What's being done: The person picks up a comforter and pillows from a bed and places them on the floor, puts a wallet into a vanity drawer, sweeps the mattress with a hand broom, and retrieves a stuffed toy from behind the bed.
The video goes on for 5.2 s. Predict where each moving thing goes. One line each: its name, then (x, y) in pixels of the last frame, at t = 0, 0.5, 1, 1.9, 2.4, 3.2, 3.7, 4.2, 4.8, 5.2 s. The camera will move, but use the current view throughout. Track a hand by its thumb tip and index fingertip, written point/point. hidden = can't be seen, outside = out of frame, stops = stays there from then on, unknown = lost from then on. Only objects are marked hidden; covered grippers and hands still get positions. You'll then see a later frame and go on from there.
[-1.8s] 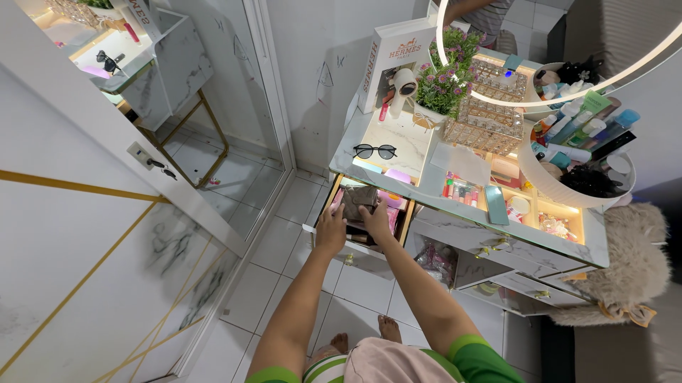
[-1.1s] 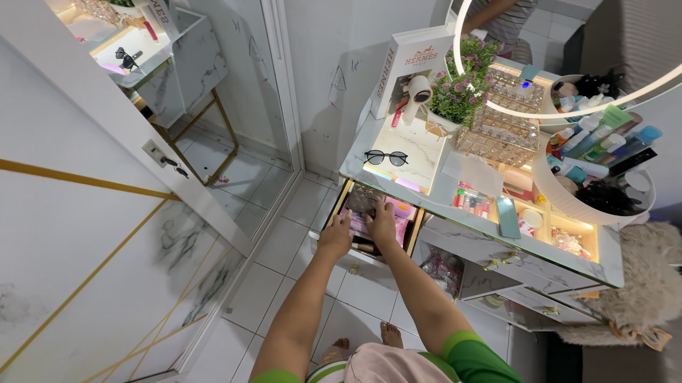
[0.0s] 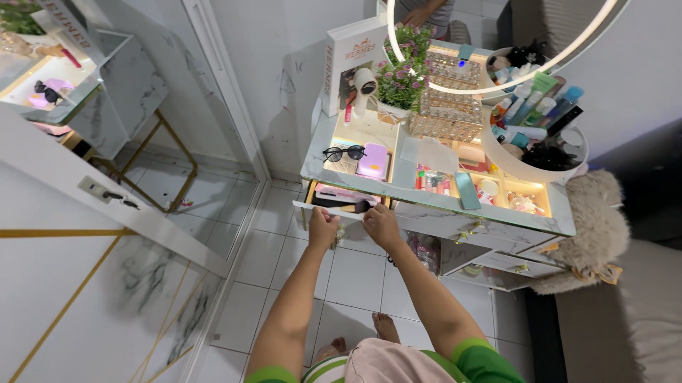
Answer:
white and gold vanity drawer: (345, 195) (348, 167) (348, 167) hidden hidden hidden hidden hidden hidden hidden
straw hand broom: hidden hidden outside outside outside outside outside outside (631, 323) outside
left hand: (341, 219)/(328, 210) (350, 212)/(331, 195) (435, 186)/(412, 160) (660, 169)/(652, 148) outside/(677, 89) outside outside (621, 287)/(615, 287) (603, 288)/(596, 286) (593, 287)/(587, 288)
right hand: (363, 224)/(366, 220) (383, 221)/(386, 214) (458, 203)/(478, 189) (676, 258)/outside outside outside outside outside (573, 382)/(597, 382) outside

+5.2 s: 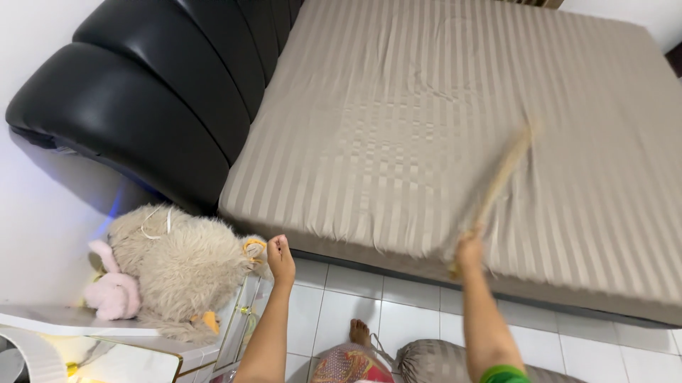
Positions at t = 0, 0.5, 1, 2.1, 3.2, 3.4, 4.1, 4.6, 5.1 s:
straw hand broom: (493, 194) (381, 193) (353, 153) (366, 119) (484, 92) (383, 79) (463, 118) (408, 139) (324, 190)
left hand: (283, 238)/(284, 237) (285, 235)/(286, 236) (288, 221)/(289, 221) (302, 175)/(302, 176) (287, 146)/(289, 148) (290, 146)/(292, 149) (296, 177)/(298, 178) (294, 213)/(296, 213) (291, 240)/(294, 239)
right hand: (464, 222)/(457, 231) (405, 258)/(409, 236) (366, 231)/(374, 212) (387, 164)/(394, 159) (451, 127)/(456, 128) (378, 143)/(375, 147) (438, 162)/(443, 159) (418, 189)/(420, 186) (364, 232)/(363, 220)

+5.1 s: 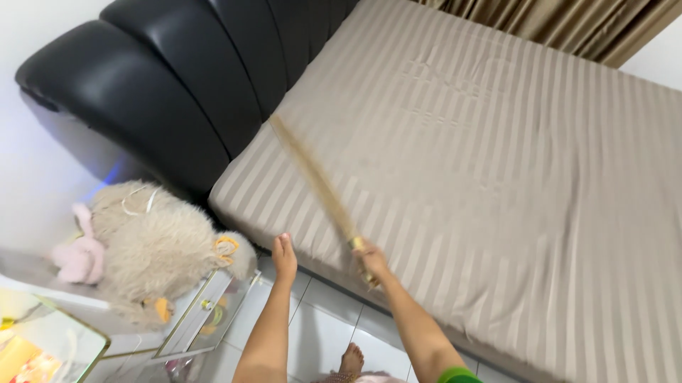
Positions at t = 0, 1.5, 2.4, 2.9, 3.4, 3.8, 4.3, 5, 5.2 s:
straw hand broom: (326, 197) (340, 237) (456, 273) (579, 293) (645, 378) outside outside (671, 320) (515, 236)
left hand: (283, 235)/(288, 235) (314, 267)/(318, 265) (398, 283)/(399, 281) (420, 271)/(419, 272) (455, 256)/(452, 260) (496, 260)/(493, 264) (520, 270)/(517, 276) (521, 261)/(518, 267) (521, 257)/(517, 258)
right hand: (358, 247)/(361, 235) (363, 313)/(372, 294) (469, 358)/(470, 352) (519, 350)/(530, 347) outside outside outside (554, 346)/(579, 355) (498, 331)/(508, 317)

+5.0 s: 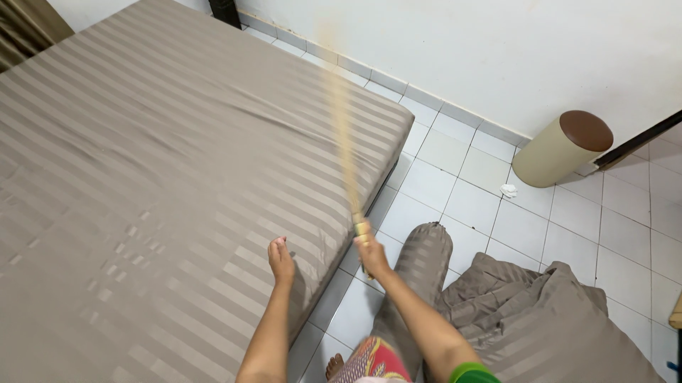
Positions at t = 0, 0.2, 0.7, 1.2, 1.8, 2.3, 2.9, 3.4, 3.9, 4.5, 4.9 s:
straw hand broom: (345, 152) (255, 233) (447, 164) (322, 182) (324, 148) (428, 124) (395, 113) (379, 125) (378, 147) (260, 217) (378, 118)
left hand: (280, 240)/(286, 239) (276, 240)/(277, 238) (271, 242)/(270, 241) (291, 218)/(291, 219) (301, 209)/(301, 211) (301, 207)/(302, 207) (308, 201)/(309, 202) (308, 198)/(309, 199) (309, 198)/(311, 199) (284, 211)/(275, 214) (265, 232)/(259, 235)
right hand: (355, 240)/(364, 222) (339, 281)/(329, 265) (428, 198)/(444, 186) (377, 223)/(375, 208) (382, 202)/(383, 185) (426, 164)/(434, 151) (424, 180)/(428, 164) (422, 189)/(425, 172) (420, 196)/(418, 179) (351, 219)/(342, 205) (380, 146)/(382, 134)

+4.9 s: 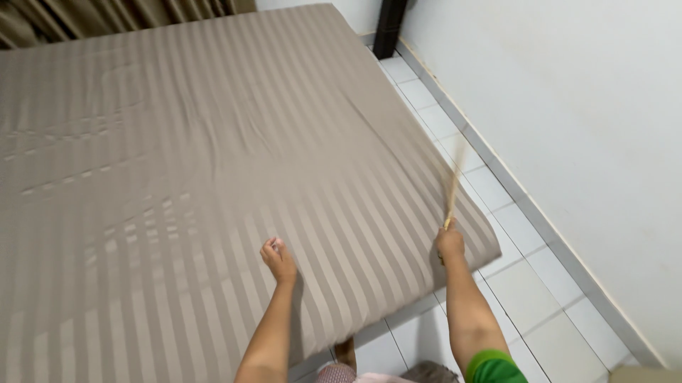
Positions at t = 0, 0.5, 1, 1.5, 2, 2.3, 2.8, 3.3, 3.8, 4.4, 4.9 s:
straw hand broom: (453, 197) (255, 227) (375, 139) (377, 161) (319, 170) (445, 150) (370, 164) (485, 140) (421, 144) (394, 189) (456, 56)
left hand: (280, 241)/(275, 239) (265, 242)/(253, 245) (267, 249)/(258, 250) (272, 249)/(263, 250) (310, 227)/(300, 228) (347, 218)/(337, 218) (386, 205)/(375, 206) (394, 208)/(383, 210) (408, 207)/(395, 212) (423, 189)/(410, 196) (427, 184)/(417, 193)
right hand: (437, 226)/(448, 215) (334, 259)/(332, 249) (377, 194)/(382, 205) (403, 208)/(410, 194) (390, 225)/(390, 212) (463, 195)/(467, 184) (441, 217)/(434, 201) (484, 179)/(489, 166) (469, 183)/(464, 168) (466, 183)/(448, 174) (466, 87)/(464, 75)

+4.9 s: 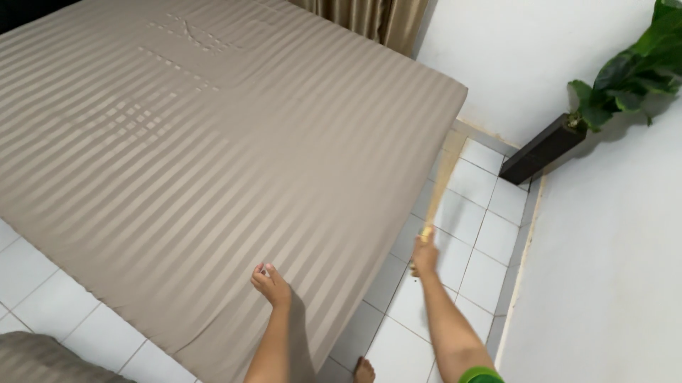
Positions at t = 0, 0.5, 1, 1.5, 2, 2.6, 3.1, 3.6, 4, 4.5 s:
straw hand broom: (436, 200) (342, 188) (353, 147) (461, 159) (294, 177) (386, 82) (400, 77) (309, 131) (399, 59) (315, 102)
left hand: (268, 263)/(261, 262) (292, 238)/(283, 236) (297, 223)/(288, 222) (300, 214)/(291, 215) (318, 183)/(308, 184) (336, 152)/(327, 156) (323, 157)/(314, 162) (326, 147)/(316, 154) (326, 155)/(317, 162) (307, 164)/(299, 171)
right hand: (416, 235)/(431, 224) (379, 232)/(384, 243) (374, 219)/(375, 215) (450, 192)/(457, 189) (365, 211)/(359, 204) (408, 141)/(409, 148) (417, 107)/(418, 103) (381, 145)/(370, 142) (401, 85)/(404, 74) (355, 113)/(361, 123)

